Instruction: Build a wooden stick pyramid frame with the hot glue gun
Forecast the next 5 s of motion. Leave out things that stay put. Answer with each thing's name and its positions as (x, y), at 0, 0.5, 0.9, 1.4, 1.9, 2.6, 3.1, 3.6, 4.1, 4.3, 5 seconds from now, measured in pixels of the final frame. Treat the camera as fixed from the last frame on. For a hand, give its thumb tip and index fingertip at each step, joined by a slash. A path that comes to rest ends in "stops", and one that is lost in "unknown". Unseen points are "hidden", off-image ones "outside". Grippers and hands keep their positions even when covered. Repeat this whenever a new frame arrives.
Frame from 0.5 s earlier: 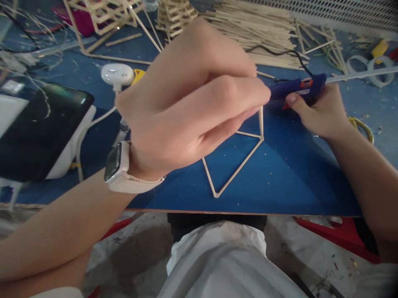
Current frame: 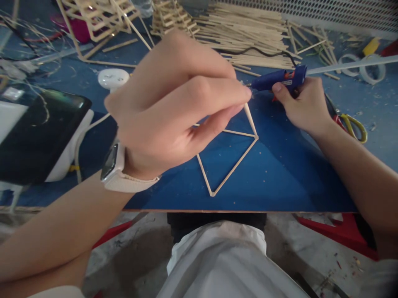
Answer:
triangular wooden stick frame: (225, 145) (224, 144) (224, 143) (223, 143) (220, 147) (223, 163) (221, 165) (223, 165) (221, 166) (209, 175) (210, 159)
right hand: (268, 88)/(274, 93) (271, 135)/(281, 123) (252, 123)/(253, 125) (250, 130)/(248, 135) (247, 133)/(249, 134) (247, 137)/(247, 138) (247, 139)/(247, 139) (248, 140)/(246, 138) (245, 139)/(246, 138) (248, 151)/(267, 150) (235, 190)/(227, 191)

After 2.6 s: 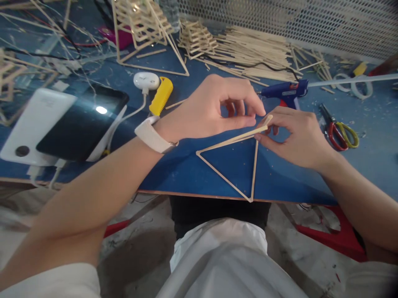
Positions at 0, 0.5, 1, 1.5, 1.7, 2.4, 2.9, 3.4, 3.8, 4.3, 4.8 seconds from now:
triangular wooden stick frame: (239, 153) (240, 153) (241, 153) (241, 153) (240, 152) (231, 148) (237, 141) (244, 139) (246, 135) (249, 133) (249, 126)
left hand: (264, 126)/(263, 119) (265, 132)/(273, 127) (291, 137)/(291, 109) (265, 128)/(271, 128) (263, 128)/(273, 128) (244, 124)/(265, 127) (251, 97)/(264, 110) (256, 96)/(271, 104) (252, 97)/(269, 101) (254, 96)/(271, 99) (262, 91)/(271, 94)
right hand: (259, 134)/(259, 135) (259, 136)/(258, 135) (260, 137)/(258, 135) (258, 136)/(258, 135) (260, 144)/(276, 144) (246, 180)/(238, 181) (263, 159)/(256, 161) (267, 150)/(260, 154) (269, 144)/(262, 148) (246, 128)/(252, 121) (262, 123)/(259, 113)

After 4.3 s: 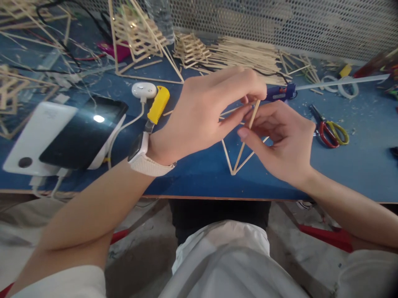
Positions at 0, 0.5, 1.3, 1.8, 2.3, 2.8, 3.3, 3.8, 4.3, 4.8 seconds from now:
triangular wooden stick frame: (241, 135) (241, 129) (237, 131) stops
left hand: (243, 101)/(260, 104) (249, 98)/(258, 100) (255, 109)/(257, 104) (250, 116)/(260, 104) (252, 109)/(256, 108) (249, 100)/(256, 103) (313, 124)/(302, 92) (291, 121)/(288, 101) (248, 96)/(256, 98) (241, 99)/(260, 95)
right hand: (239, 131)/(244, 125) (253, 126)/(250, 116) (257, 120)/(248, 116) (254, 122)/(248, 114) (255, 123)/(249, 113) (256, 120)/(250, 106) (243, 144)/(241, 141) (242, 152)/(229, 154) (284, 126)/(301, 121) (275, 107)/(285, 102)

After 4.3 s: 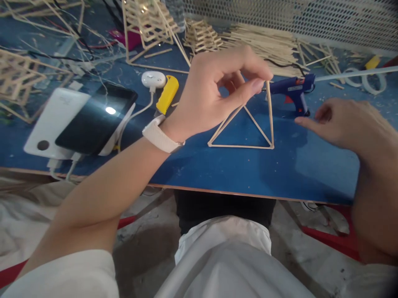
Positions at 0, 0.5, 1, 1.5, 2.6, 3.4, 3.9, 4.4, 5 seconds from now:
blue hot glue gun: (294, 87) (295, 81) (345, 62) hidden (197, 166) (190, 165) stops
triangular wooden stick frame: (246, 121) (246, 121) (246, 122) (242, 122) (240, 123) (239, 123) stops
left hand: (265, 82)/(273, 86) (258, 83)/(278, 82) (337, 100)/(338, 57) (324, 99)/(312, 64) (261, 74)/(267, 79) (264, 71)/(266, 79) (259, 73)/(266, 81) (263, 69)/(267, 78) (249, 76)/(265, 78)
right hand: (297, 121)/(316, 117) (288, 101)/(299, 97) (320, 84)/(326, 63) (276, 184)/(283, 174) (229, 161)/(247, 162) (229, 161)/(247, 161) (230, 160)/(248, 161) (229, 161)/(246, 159) (228, 163)/(243, 158)

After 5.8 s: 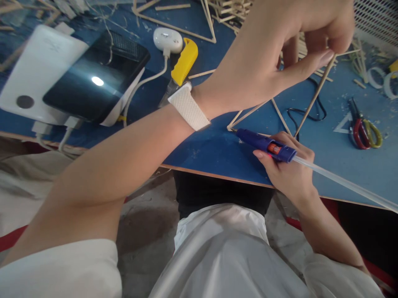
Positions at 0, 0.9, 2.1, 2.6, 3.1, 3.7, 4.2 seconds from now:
blue hot glue gun: (268, 145) (267, 151) (357, 68) (335, 76) (359, 71) stops
triangular wooden stick frame: (275, 108) (275, 109) (294, 104) (305, 104) (313, 106) (272, 120) (255, 104)
left hand: (336, 35)/(318, 55) (340, 43)/(322, 59) (340, 61)/(348, 63) (348, 68)/(342, 65) (354, 75)/(355, 65) (380, 103)/(374, 79) outside
right hand: (249, 152)/(263, 148) (252, 156)/(261, 146) (331, 74)/(318, 87) (312, 80)/(304, 93) (311, 118)/(328, 122) (281, 157)/(284, 152) (246, 136)/(245, 128)

